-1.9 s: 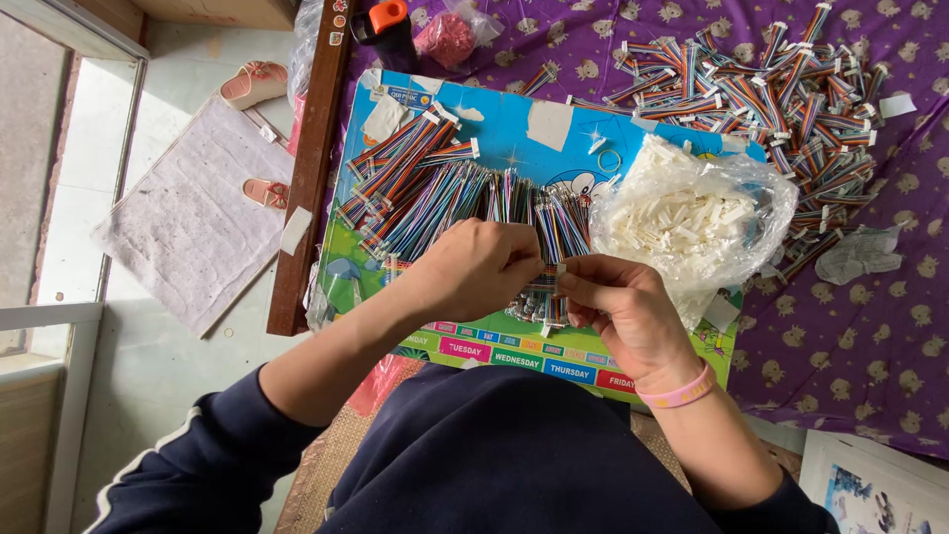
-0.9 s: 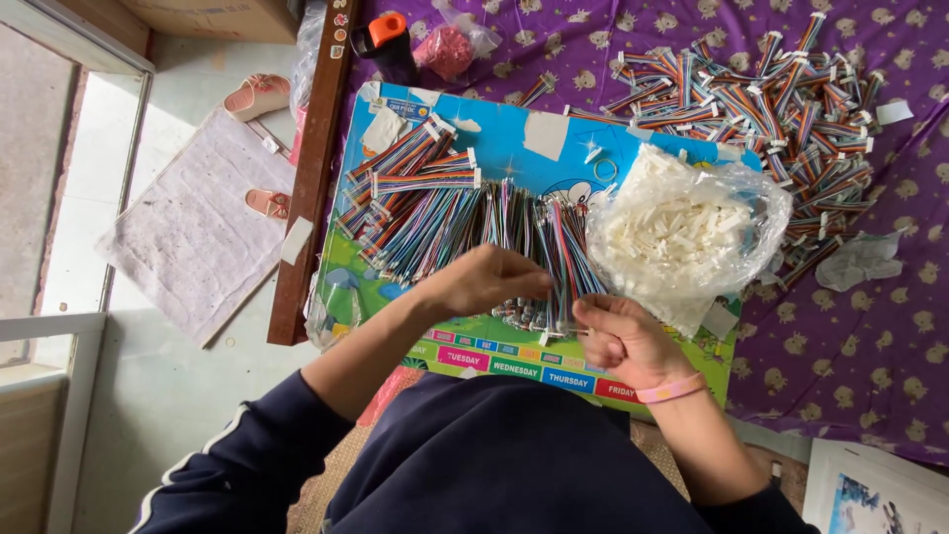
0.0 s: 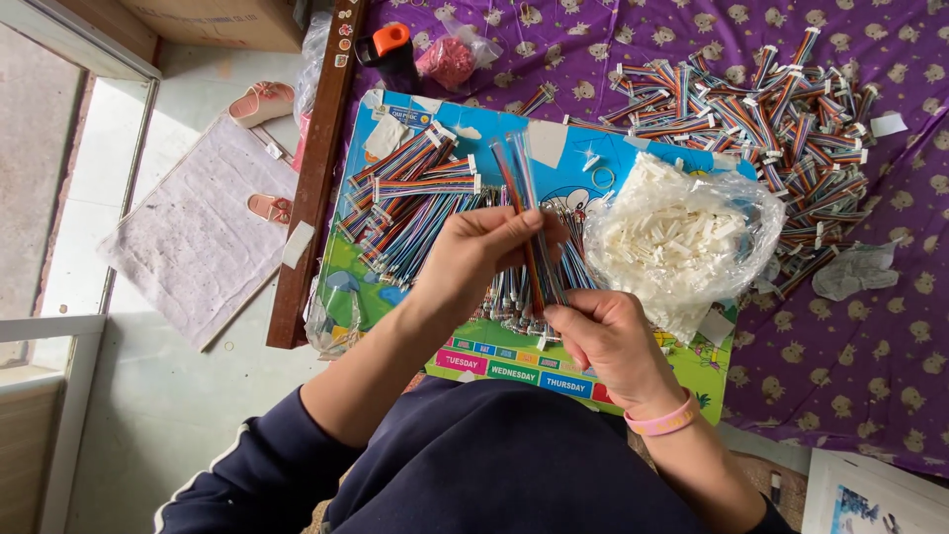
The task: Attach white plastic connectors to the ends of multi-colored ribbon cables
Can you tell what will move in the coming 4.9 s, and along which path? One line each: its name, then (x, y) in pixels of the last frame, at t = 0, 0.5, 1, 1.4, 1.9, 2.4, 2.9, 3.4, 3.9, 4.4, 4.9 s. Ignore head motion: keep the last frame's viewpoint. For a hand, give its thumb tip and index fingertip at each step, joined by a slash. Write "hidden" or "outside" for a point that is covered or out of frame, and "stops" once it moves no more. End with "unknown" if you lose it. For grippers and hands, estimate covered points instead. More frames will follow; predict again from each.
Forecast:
rainbow ribbon cable: (528, 225) (521, 242) (517, 320) (517, 328) (498, 306) (489, 327) (481, 321) (461, 320) (465, 320) (466, 321) (475, 302)
white plastic connector: hidden hidden hidden hidden (577, 280) (553, 279) (557, 298) (555, 308) (554, 306) (555, 304) (554, 284)
left hand: (548, 211)/(552, 243) (533, 176)/(546, 191) (573, 282)/(572, 293) (566, 288)/(565, 299) (553, 273)/(553, 286) (550, 311)/(549, 319) (543, 317)/(545, 321) (531, 328)/(533, 330) (534, 323)/(533, 328) (538, 321)/(529, 333) (544, 297)/(539, 321)
right hand: (548, 312)/(551, 337) (553, 308)/(540, 330) (585, 239)/(580, 283) (572, 242)/(553, 267) (583, 289)/(566, 242) (561, 291)/(546, 247) (561, 299)/(546, 285) (573, 314)/(557, 300) (569, 311)/(554, 296) (566, 309)/(555, 298) (563, 302)/(559, 287)

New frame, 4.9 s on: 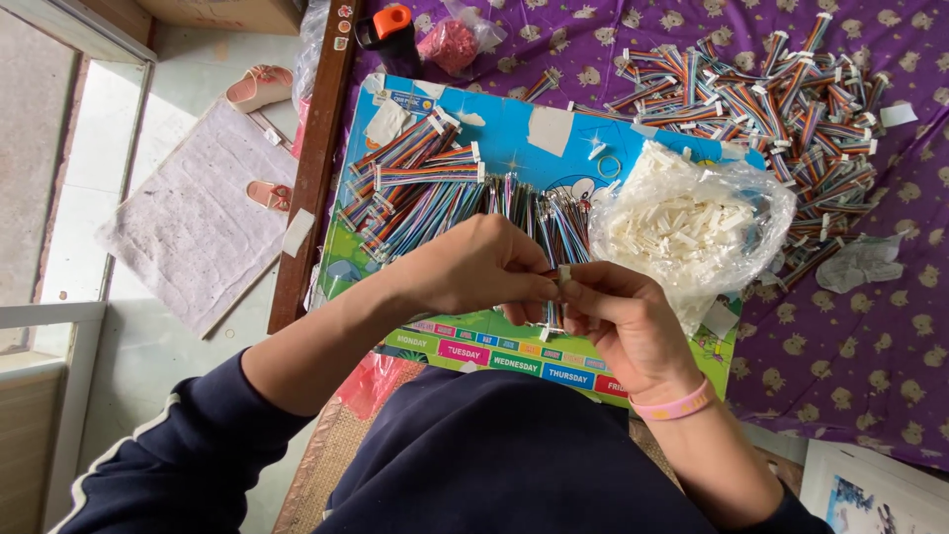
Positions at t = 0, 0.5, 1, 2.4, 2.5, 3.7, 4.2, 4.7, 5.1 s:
rainbow ribbon cable: (482, 294) (484, 285) (472, 209) (412, 183) stops
white plastic connector: (564, 276) (561, 270) (528, 210) (462, 172) stops
rainbow ribbon cable: hidden hidden hidden (547, 213) (532, 222) (515, 315) (518, 318) (510, 317) (490, 300)
left hand: (550, 289)/(545, 312) (544, 277)/(534, 307) (517, 215)/(513, 220) (568, 276)/(569, 294) (560, 230)/(566, 246) (578, 290)/(570, 308) (573, 287)/(564, 304) (568, 287)/(563, 302) (543, 269)/(542, 284)
right hand: (569, 293)/(565, 278) (563, 284)/(561, 270) (579, 261)/(585, 259) (565, 302)/(558, 311) (556, 311)/(556, 327) (574, 244)/(563, 264) (577, 245)/(584, 299) (568, 242)/(558, 270) (579, 290)/(564, 228)

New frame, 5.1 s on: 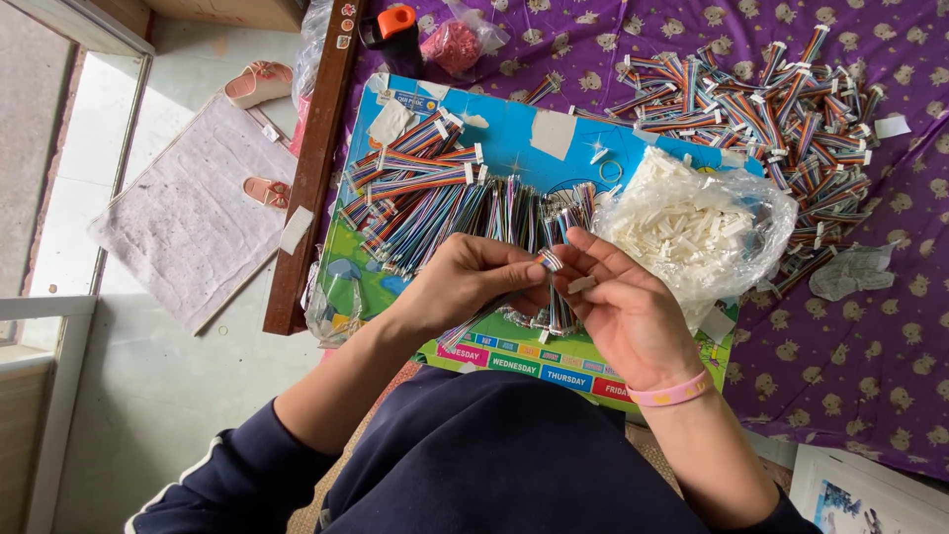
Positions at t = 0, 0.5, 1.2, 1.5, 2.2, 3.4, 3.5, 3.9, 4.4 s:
rainbow ribbon cable: (497, 303) (494, 321) (478, 320) stops
white plastic connector: (581, 283) (555, 286) (569, 300) (569, 303) (564, 297) (564, 315) (561, 310) (558, 302) (559, 299)
left hand: (550, 273)/(549, 288) (557, 325)/(559, 332) (547, 317)/(548, 326) (547, 322)/(549, 329) (548, 316)/(544, 326) (543, 325)/(546, 332) (540, 320)/(545, 329) (537, 318)/(537, 328) (543, 311)/(536, 330)
right hand: (584, 295)/(570, 233) (569, 289)/(554, 258) (580, 303)/(566, 290) (583, 306)/(568, 292) (578, 300)/(566, 286) (566, 318)/(561, 307) (565, 310)/(556, 304) (559, 307)/(557, 296) (559, 302)/(556, 296)

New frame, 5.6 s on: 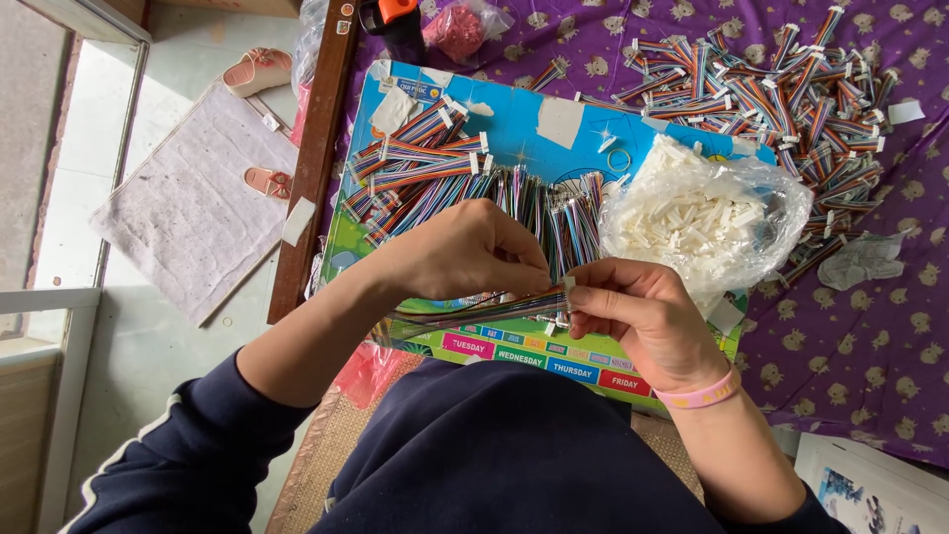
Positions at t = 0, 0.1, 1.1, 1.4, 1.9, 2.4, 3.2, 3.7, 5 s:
rainbow ribbon cable: (479, 311) (480, 312) (498, 301) (501, 291) (503, 284) (492, 271) (454, 156) stops
white plastic connector: (569, 286) (568, 290) (574, 288) (576, 277) (572, 272) (561, 264) (500, 150) stops
left hand: (551, 282)/(549, 291) (551, 283)/(545, 295) (548, 284)/(533, 306) (549, 282)/(540, 306) (553, 277)/(542, 293) (541, 271)/(527, 277) (529, 286)/(529, 262) (530, 291)/(540, 253) (494, 212)/(490, 196)
right hand: (577, 292)/(568, 286) (575, 297)/(567, 288) (566, 294)/(569, 283) (575, 283)/(574, 276) (569, 278)/(565, 267) (562, 272)/(557, 266) (654, 233)/(690, 210) (665, 238)/(680, 232) (734, 196)/(698, 207)

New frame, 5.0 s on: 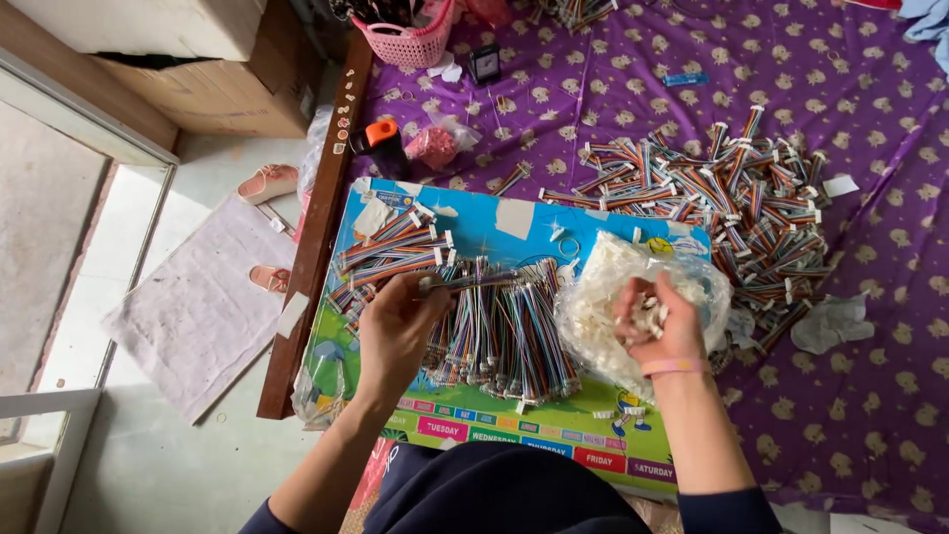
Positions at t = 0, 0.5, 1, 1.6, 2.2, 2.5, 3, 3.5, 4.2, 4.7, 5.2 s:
rainbow ribbon cable: (482, 279) (561, 260) (513, 270) (503, 303) (495, 360) (496, 364) (492, 378) stops
handful of white plastic connectors: (647, 313) (584, 352) (580, 345) (570, 368) (577, 338) (579, 343) (567, 341) (570, 344) (567, 351) (571, 350) (567, 360)
left hand: (444, 293)/(442, 280) (531, 329)/(529, 274) (534, 322)/(531, 342) (503, 238)/(511, 254) (542, 320)/(542, 335) (536, 317)/(540, 336) (543, 336)/(544, 357) (539, 336)/(539, 352) stops
right hand: (664, 273)/(634, 283) (548, 334)/(543, 349) (530, 349)/(529, 356) (528, 381)/(520, 385) (548, 302)/(530, 295) (553, 308)/(539, 303) (527, 307)/(514, 307) (533, 296)/(521, 309) (533, 301)/(519, 320) (539, 306)/(533, 332) (538, 306)/(546, 351)

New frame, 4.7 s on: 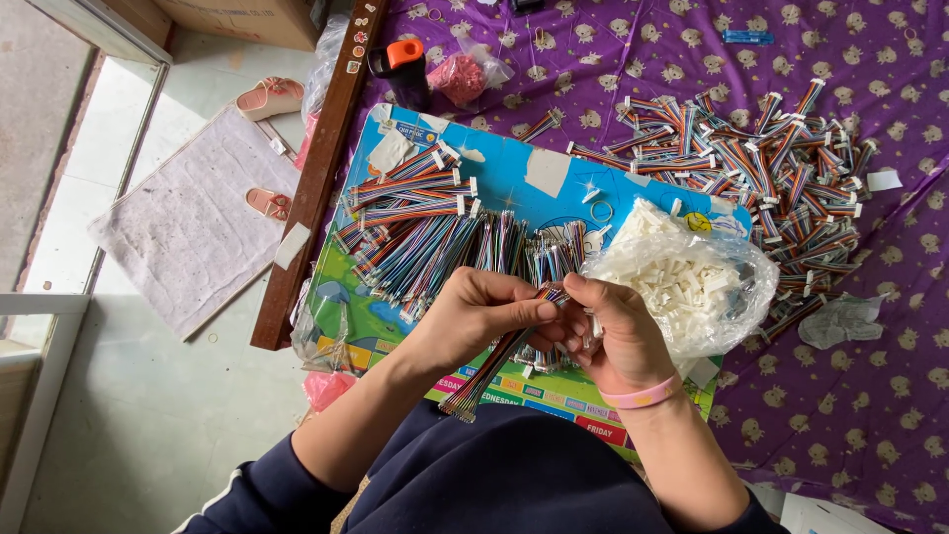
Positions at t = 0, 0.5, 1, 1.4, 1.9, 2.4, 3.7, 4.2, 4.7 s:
rainbow ribbon cable: (507, 347) (504, 352) (502, 354) (501, 353) (498, 355) (494, 358) (474, 356) (468, 356) (463, 345)
handful of white plastic connectors: (595, 329) (590, 340) (591, 339) (586, 336) (579, 332) (581, 334) (591, 344) (599, 350) (600, 353)
left hand: (563, 313)/(558, 326) (562, 315)/(557, 330) (558, 311)/(552, 330) (555, 311)/(553, 328) (558, 311)/(562, 334) (557, 318)/(557, 333) (544, 340)/(539, 356) (540, 346)/(538, 356) (533, 344)/(535, 350)
right hand: (565, 278)/(554, 306) (565, 278)/(567, 328) (566, 290)/(552, 292) (570, 281)/(551, 301) (551, 278)/(534, 289) (552, 280)/(544, 296) (561, 332)/(537, 298) (564, 324)/(548, 309) (569, 330)/(552, 313)

